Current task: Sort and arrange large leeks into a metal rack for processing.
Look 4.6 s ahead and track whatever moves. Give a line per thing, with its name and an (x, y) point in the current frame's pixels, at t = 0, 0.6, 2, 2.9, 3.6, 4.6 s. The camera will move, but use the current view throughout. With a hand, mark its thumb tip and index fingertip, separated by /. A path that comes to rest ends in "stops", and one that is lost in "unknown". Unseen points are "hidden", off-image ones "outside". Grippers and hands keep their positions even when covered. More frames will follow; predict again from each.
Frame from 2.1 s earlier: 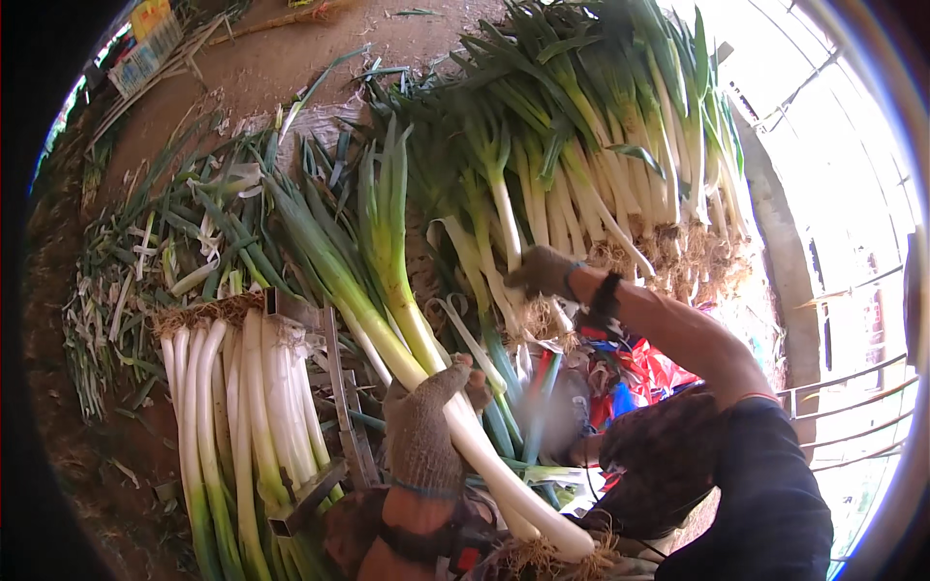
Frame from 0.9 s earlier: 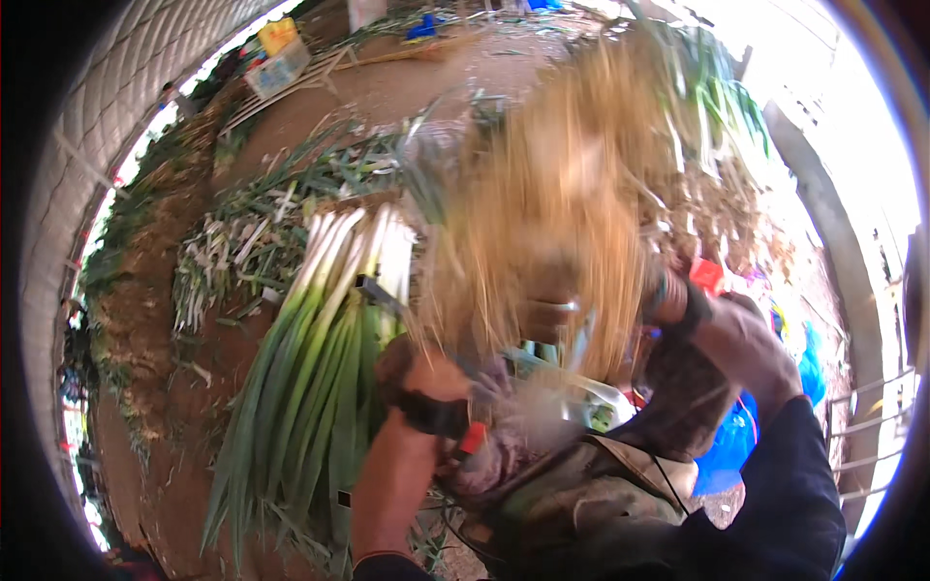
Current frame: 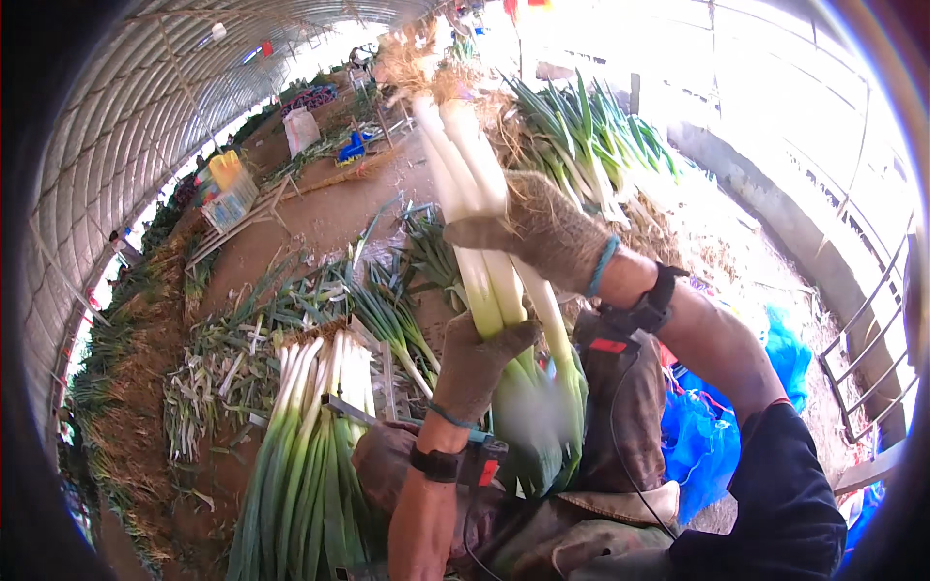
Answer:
bunch of thick leeks: (509, 298) (513, 307) (510, 348) (191, 423) (299, 451) (309, 438)
left hand: (530, 327)/(525, 311) (515, 354)/(515, 294) (576, 387)/(471, 339) (195, 461)/(174, 424) (284, 441)/(267, 428) (290, 419)/(274, 415)
right hand: (448, 242)/(451, 214) (489, 212)/(430, 205) (449, 272)/(414, 249) (355, 311)/(345, 296) (332, 346)/(328, 342) (337, 348)/(327, 347)

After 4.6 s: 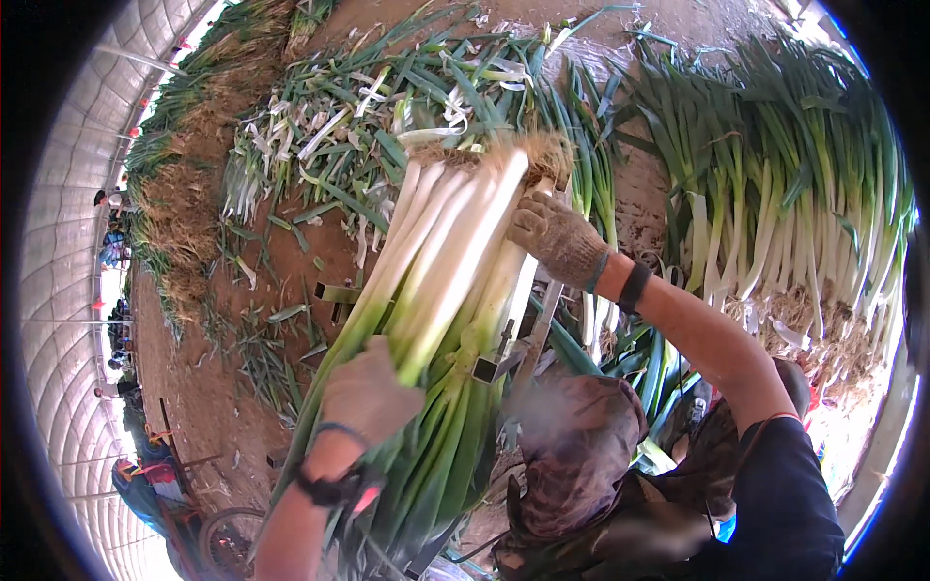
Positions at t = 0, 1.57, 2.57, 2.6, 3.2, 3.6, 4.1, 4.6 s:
bunch of thick leeks: (414, 341) (439, 365) (446, 321) stops
single large leek: hidden hidden (783, 220) (783, 220) (793, 225) (854, 309) hidden (838, 529)
left hand: (408, 394)/(373, 351) (442, 431)/(411, 372) (445, 408)/(427, 379) (444, 409)/(427, 382) (438, 410)/(417, 378) (426, 439)/(407, 389) (733, 529)/(801, 514) unknown
right hand: (531, 245)/(512, 232) (475, 287)/(467, 233) (723, 248)/(728, 240) (730, 248)/(737, 239) (780, 249)/(786, 262) (869, 355)/(854, 338) unknown

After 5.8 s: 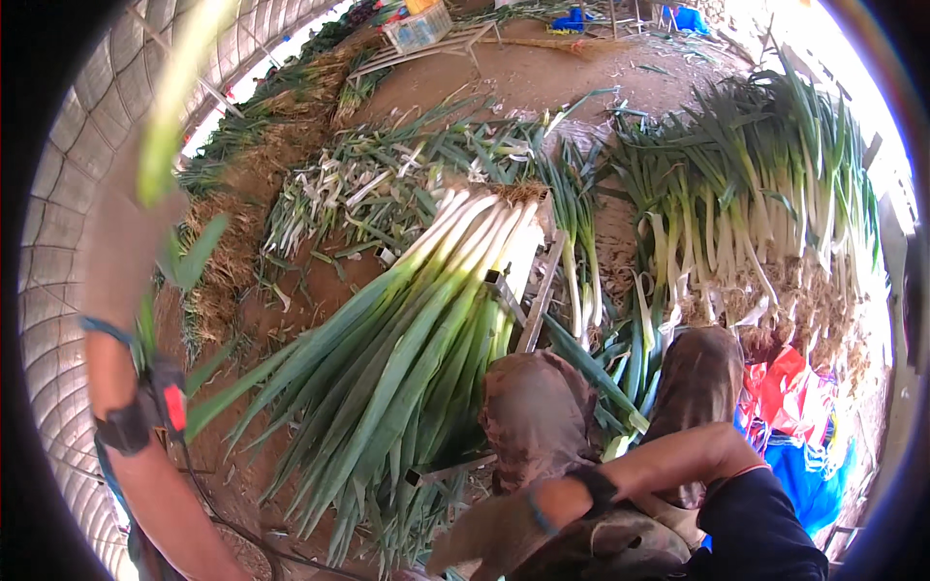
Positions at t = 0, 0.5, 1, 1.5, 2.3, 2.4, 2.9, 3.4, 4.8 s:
single large leek: (157, 167) (367, 309) (403, 283) (431, 287) stops
left hand: (168, 190)/(161, 131) (364, 325)/(355, 280) (396, 278)/(394, 250) (418, 291)/(420, 266) (385, 307)/(366, 286) (402, 341)/(374, 300) (398, 343)/(369, 302) (368, 236)/(369, 259) (458, 225)/(450, 204)
right hand: outside/(429, 566) (469, 244)/(463, 223) (465, 240)/(465, 229) (473, 239)/(469, 227) (446, 245)/(435, 227) (447, 245)/(434, 225) (456, 268)/(441, 251) (466, 265)/(448, 243) (473, 262)/(460, 243)

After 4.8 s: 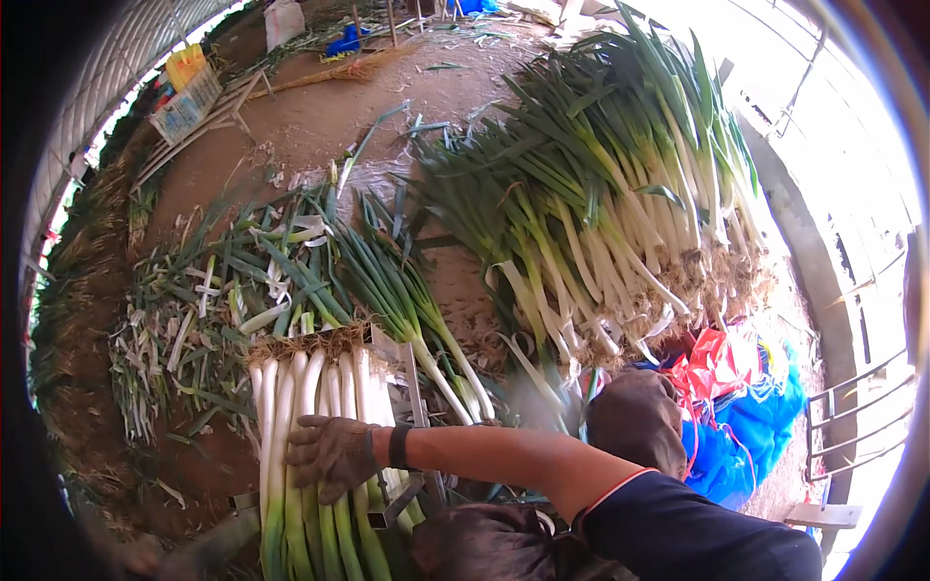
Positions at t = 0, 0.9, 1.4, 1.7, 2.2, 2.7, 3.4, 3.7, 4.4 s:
bunch of thin leeks: (426, 331) (426, 331) (426, 331) (426, 331) (426, 331) (426, 331) (429, 358) (447, 356) (667, 225)
long metal rack lever: (211, 549) (379, 535) (380, 506) (364, 514) (354, 493) (367, 486) (360, 497) (365, 503) (378, 549)
short metal rack latch arm: (400, 501) (400, 501) (400, 501) (400, 501) (388, 520) (392, 503) stops
left hand: (298, 533)/(262, 488) (476, 518)/(473, 509) (481, 502)/(479, 487) (480, 506)/(470, 500) (478, 486)/(469, 475) (471, 484)/(460, 454) (455, 490)/(458, 472) (464, 481)/(456, 470) (477, 485)/(470, 486)
right hand: (330, 502)/(298, 479) (395, 475)/(374, 455) (371, 461)/(356, 451) (355, 466)/(342, 466) (375, 510)/(351, 525) (453, 350)/(461, 339) (442, 381)/(449, 369) (463, 391)/(465, 387) (667, 278)/(664, 278)

